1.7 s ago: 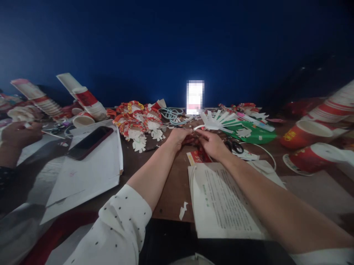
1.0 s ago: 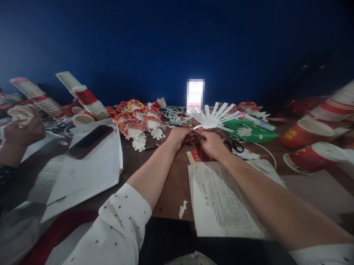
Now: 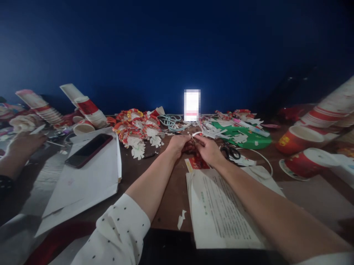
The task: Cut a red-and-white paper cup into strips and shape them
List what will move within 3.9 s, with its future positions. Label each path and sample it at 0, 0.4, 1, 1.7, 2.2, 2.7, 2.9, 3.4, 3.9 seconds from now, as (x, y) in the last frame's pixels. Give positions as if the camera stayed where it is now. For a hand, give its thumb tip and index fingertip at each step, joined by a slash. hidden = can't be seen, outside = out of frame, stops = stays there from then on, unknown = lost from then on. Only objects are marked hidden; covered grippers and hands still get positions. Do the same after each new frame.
paper cup cut into strips: (211, 131) (209, 130) (209, 129) (210, 129) (209, 130) (206, 129) stops

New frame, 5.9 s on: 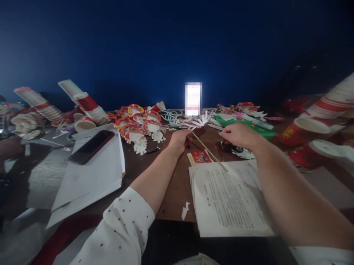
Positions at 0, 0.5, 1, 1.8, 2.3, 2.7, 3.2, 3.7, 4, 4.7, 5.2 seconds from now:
paper cup cut into strips: (200, 122) (201, 122) (196, 120) (196, 119) (195, 121) (194, 120) (194, 120) (194, 115) stops
thin wooden stick: (209, 151) (210, 151) (209, 145) (209, 144) (210, 143) (210, 143) stops
black-handled scissors: (231, 146) (229, 140) (226, 134) (218, 130) (212, 131) stops
left hand: (192, 129)/(190, 131) (192, 129)/(190, 130) (189, 126)/(187, 127) stops
right hand: (220, 133)/(224, 139) (225, 146)/(232, 145) (228, 141)/(226, 135) (219, 135)/(213, 125) (212, 134)/(207, 126) (214, 133)/(208, 125) (212, 133)/(207, 126) (211, 135)/(207, 126) (213, 134)/(208, 126) stops

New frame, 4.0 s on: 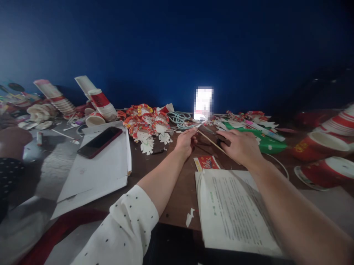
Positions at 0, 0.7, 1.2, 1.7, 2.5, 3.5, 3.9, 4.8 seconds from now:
paper cup cut into strips: (205, 119) (204, 119) (203, 120) (203, 123) (205, 118) (206, 121) (207, 121) (209, 124)
thin wooden stick: (216, 146) (216, 147) (217, 147) (217, 147) (218, 149) (217, 148) (211, 143) (216, 159)
black-handled scissors: (222, 138) (224, 138) (223, 138) (222, 139) (222, 139) (235, 136) (242, 141) (242, 141)
right hand: (222, 140)/(217, 132) (223, 139)/(219, 130) (223, 139)/(218, 131) (222, 139)/(217, 133) (221, 140)/(217, 132) (237, 140)/(238, 139) (212, 138)/(210, 132) (204, 140)/(199, 136)

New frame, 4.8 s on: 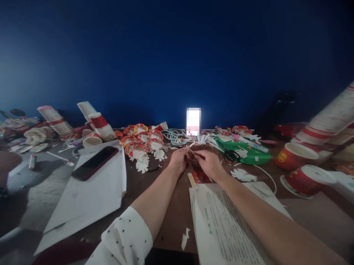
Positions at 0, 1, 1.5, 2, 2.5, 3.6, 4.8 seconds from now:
paper cup cut into strips: (199, 141) (203, 132) (204, 144) (204, 143) (203, 145) (202, 146) (202, 142)
right hand: (196, 155)/(191, 152) (199, 150)/(191, 142) (196, 160)/(191, 150) (196, 158)/(191, 149) (196, 158)/(191, 149) (195, 159)/(191, 152) (193, 158)/(191, 154)

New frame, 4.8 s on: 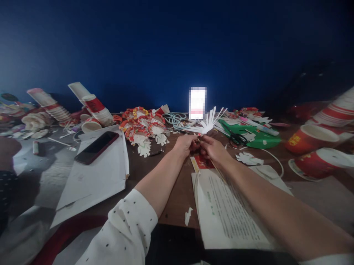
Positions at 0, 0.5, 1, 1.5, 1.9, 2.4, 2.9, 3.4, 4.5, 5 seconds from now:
paper cup cut into strips: (207, 125) (203, 128) (203, 125) (201, 125) (203, 128) (203, 127) (209, 125) (197, 128) (213, 124) (217, 128)
thin wooden stick: (213, 163) (212, 161) (213, 160) (213, 159) (213, 160) (213, 160) (217, 150) (222, 149) (215, 156) (217, 156)
left hand: (198, 136)/(196, 137) (197, 134)/(195, 136) (197, 133)/(195, 135) (199, 136)/(196, 135) (198, 135)/(195, 136) (199, 133)/(196, 135) (192, 127)/(190, 132) (186, 131)/(186, 131) (198, 136)/(198, 136) (197, 137)/(199, 137)
right hand: (197, 142)/(194, 139) (198, 143)/(196, 137) (199, 143)/(197, 135) (199, 142)/(197, 135) (199, 142)/(198, 137) (198, 143)/(196, 138) (208, 141)/(204, 137) (209, 144)/(206, 142) (203, 139)/(200, 133) (203, 142)/(198, 135)

